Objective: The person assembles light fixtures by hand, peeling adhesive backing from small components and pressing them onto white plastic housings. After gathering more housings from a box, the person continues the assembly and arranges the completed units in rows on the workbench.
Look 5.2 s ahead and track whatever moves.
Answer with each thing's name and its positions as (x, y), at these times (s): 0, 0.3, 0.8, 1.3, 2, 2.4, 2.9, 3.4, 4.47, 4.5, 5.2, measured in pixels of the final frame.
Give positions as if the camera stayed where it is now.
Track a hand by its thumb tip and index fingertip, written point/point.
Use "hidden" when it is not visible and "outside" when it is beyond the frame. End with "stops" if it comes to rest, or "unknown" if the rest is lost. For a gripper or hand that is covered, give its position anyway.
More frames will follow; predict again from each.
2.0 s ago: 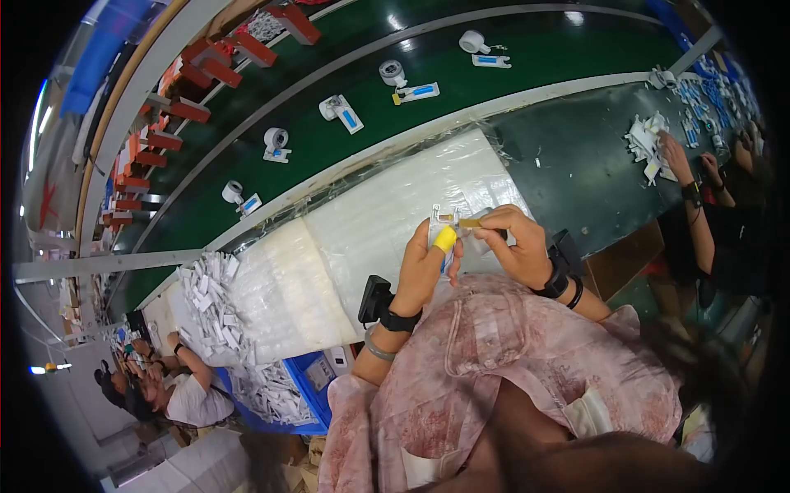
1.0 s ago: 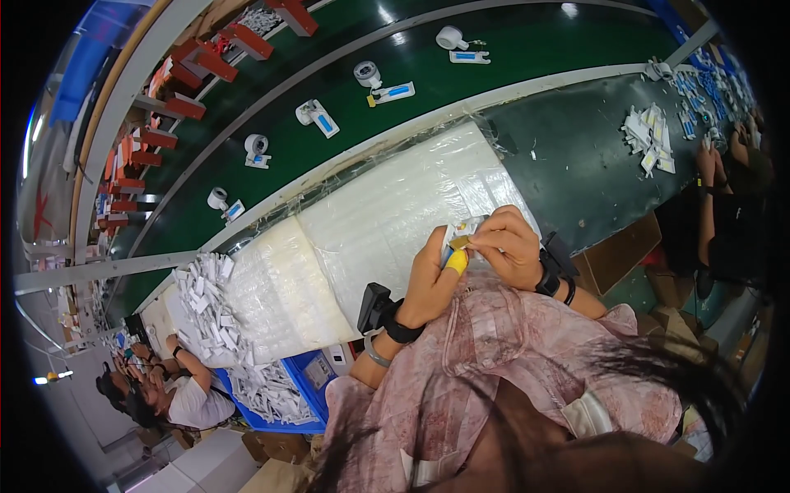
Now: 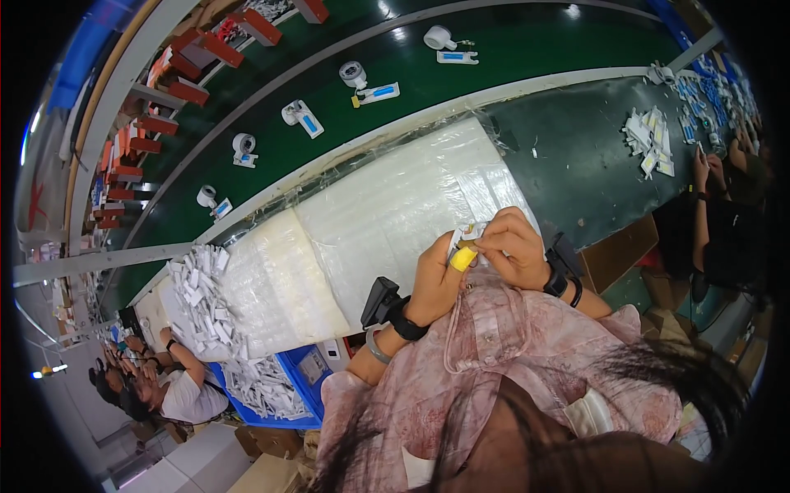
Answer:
white fixture with round head and blue battery: (464, 237) (450, 251) (363, 299) (270, 329) (339, 281) (380, 255) (380, 252) (263, 303) (194, 239) (193, 231) (173, 228)
white fixture with round head and blue battery: (244, 150) (244, 150) (244, 150) (244, 150) (244, 150) (244, 150) (244, 150) (244, 150) (244, 150) (244, 150) (201, 192)
left hand: (465, 251)/(472, 233) (461, 252)/(468, 241) (428, 278)/(437, 261) (365, 304)/(373, 291) (340, 296)/(345, 286) (357, 288)/(359, 280) (355, 277)/(361, 268) (303, 291)/(311, 283) (236, 232)/(243, 228) (233, 226)/(240, 221) (246, 236)/(232, 226)
right hand: (483, 246)/(483, 241) (475, 254)/(473, 248) (437, 278)/(433, 273) (369, 302)/(358, 300) (372, 285)/(365, 231) (393, 272)/(383, 219) (389, 267)/(386, 216) (324, 294)/(315, 248) (241, 222)/(242, 197) (236, 214)/(238, 191) (210, 192)/(210, 193)

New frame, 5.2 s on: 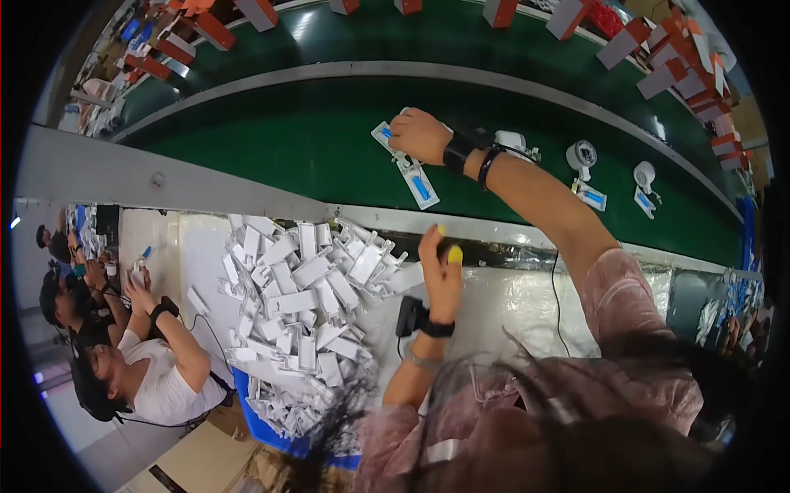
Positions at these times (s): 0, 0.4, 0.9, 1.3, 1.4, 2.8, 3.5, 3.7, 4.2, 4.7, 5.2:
white fixture with round head and blue battery: (389, 136) (429, 150) (537, 375) (539, 395) (547, 385) (599, 395) (603, 407) (607, 405) (603, 405) (509, 291) (361, 230)
white fixture with round head and blue battery: (515, 144) (515, 144) (515, 144) (515, 144) (515, 144) (515, 144) (515, 144) (515, 144) (515, 144) (515, 144) (391, 131)
left hand: (454, 257)/(441, 230) (455, 293)/(436, 266) (524, 375)/(532, 337) (537, 392)/(548, 377) (543, 361)/(548, 348) (556, 384)/(568, 353) (562, 382)/(574, 360) (566, 380)/(571, 355) (558, 371)/(563, 357) (444, 242)/(447, 234) (417, 152)/(395, 147)
right hand: (401, 146)/(398, 146) (442, 152)/(442, 153) (543, 379)/(536, 375) (556, 390)/(554, 386) (562, 373)/(566, 372) (577, 377)/(583, 380) (576, 374)/(581, 375) (577, 374)/(582, 375) (568, 376)/(576, 377) (532, 326)/(532, 319) (515, 333)/(513, 328)

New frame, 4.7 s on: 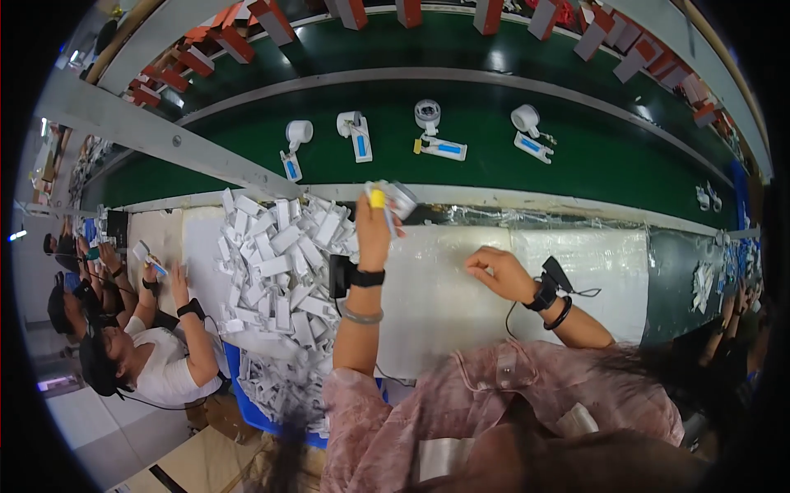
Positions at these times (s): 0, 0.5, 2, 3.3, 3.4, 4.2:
white fixture with round head and blue battery: (393, 203) (278, 166) stops
white fixture with round head and blue battery: (355, 133) (347, 123) (494, 283) (508, 296) (508, 299) (516, 299)
left hand: (376, 198)/(381, 193) (365, 137)/(347, 136) (482, 291)/(487, 273) (496, 310)/(504, 290) (502, 310)/(509, 290) (505, 303)/(511, 297)
right hand: (472, 271)/(471, 265) (461, 282)/(458, 278) (518, 289)/(523, 289) (514, 303)/(516, 299) (514, 304)/(515, 299) (517, 307)/(520, 303)

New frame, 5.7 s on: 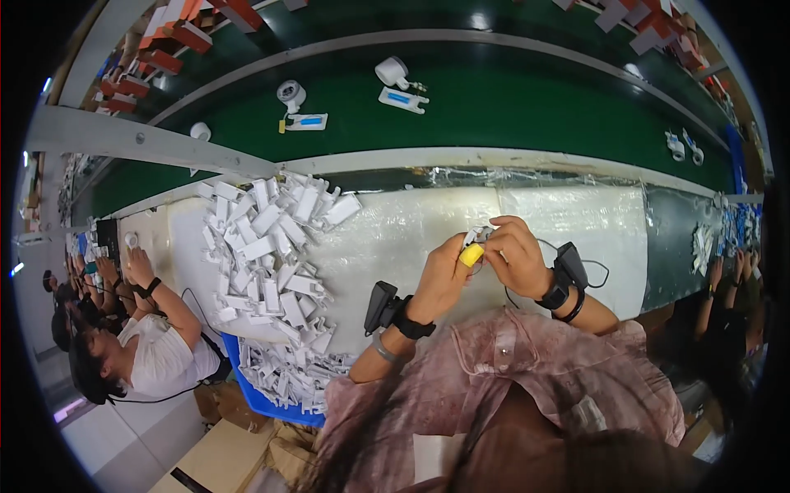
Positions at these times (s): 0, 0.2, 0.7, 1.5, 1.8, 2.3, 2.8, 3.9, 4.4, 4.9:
white fixture with round head and blue battery: (476, 238) (479, 197) (419, 121) stops
white fixture with round head and blue battery: (298, 108) (298, 108) (291, 103) (480, 299) (483, 288) (505, 277) (513, 276) (517, 277) (514, 268) (505, 241)
left hand: (471, 248)/(478, 239) (410, 192)/(406, 166) (282, 116)/(274, 124) (471, 257)/(478, 236) (462, 268)/(466, 238) (481, 264)/(478, 244) (486, 265)/(494, 239) (502, 281)/(505, 262) (500, 269)/(505, 259) (484, 240)/(492, 239)
right hand: (487, 250)/(489, 248) (497, 189)/(495, 184) (508, 167)/(508, 158) (474, 258)/(469, 230) (496, 279)/(490, 263) (505, 258)/(514, 253) (511, 269)/(514, 266) (515, 270)/(517, 268) unknown

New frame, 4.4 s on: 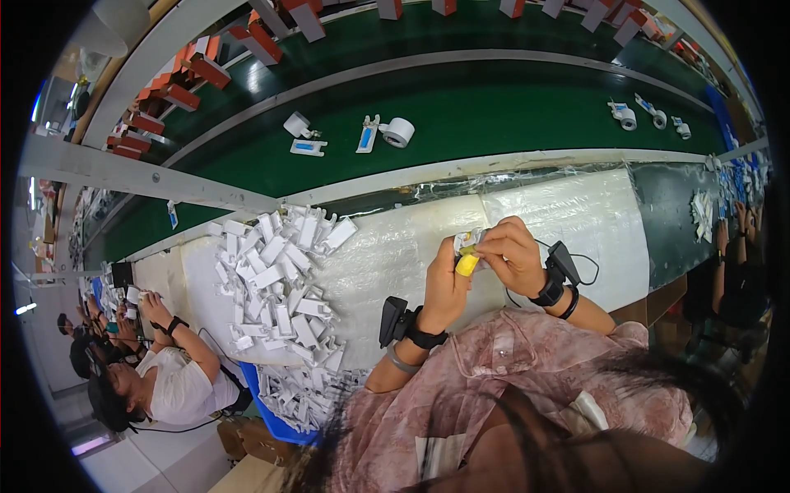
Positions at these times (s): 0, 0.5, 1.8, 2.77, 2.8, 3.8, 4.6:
white fixture with round head and blue battery: (467, 244) (464, 228) (486, 157) stops
white fixture with round head and blue battery: (302, 136) (302, 136) (428, 226) (554, 293) (562, 295) (696, 261) (688, 270)
left hand: (467, 256)/(471, 247) (455, 236)/(463, 236) (419, 228)/(429, 226) (509, 276)/(516, 262) (513, 271)/(522, 256) (650, 277)/(650, 251) (640, 281)/(644, 254)

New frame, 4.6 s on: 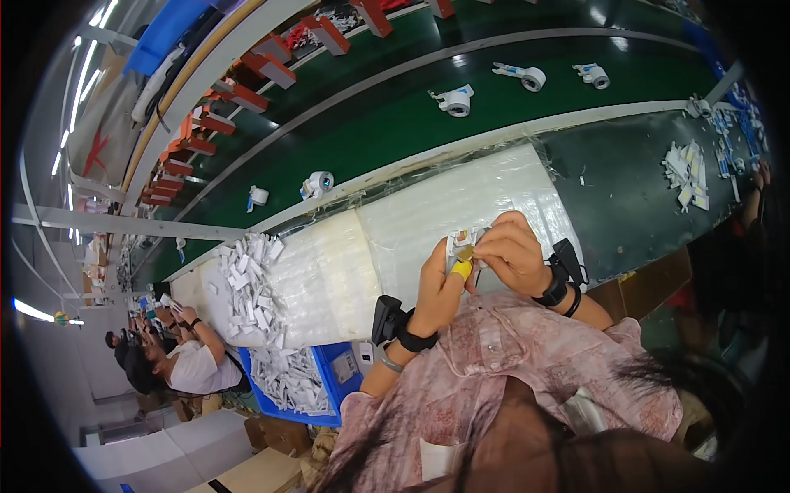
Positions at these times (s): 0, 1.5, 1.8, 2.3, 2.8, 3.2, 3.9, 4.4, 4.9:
white fixture with round head and blue battery: (462, 245) (376, 213) (376, 205) (387, 203) (357, 182) (311, 159) stops
white fixture with round head and blue battery: (453, 101) (453, 101) (453, 101) (453, 101) (453, 101) (396, 115) (406, 222) (429, 268) (415, 256)
left hand: (459, 266)/(466, 234) (401, 228)/(405, 214) (405, 230)/(410, 219) (407, 218)/(414, 220) (349, 179)/(358, 176) (368, 215)/(364, 200) (411, 234)/(399, 200) (415, 285)/(421, 242) (400, 241)/(419, 235)
right hand: (480, 255)/(480, 248) (411, 227)/(404, 220) (404, 222)/(398, 215) (414, 222)/(411, 216) (424, 189)/(419, 176) (392, 125)/(392, 118) (398, 198)/(400, 220) (440, 272)/(437, 262) (434, 241)/(437, 236)

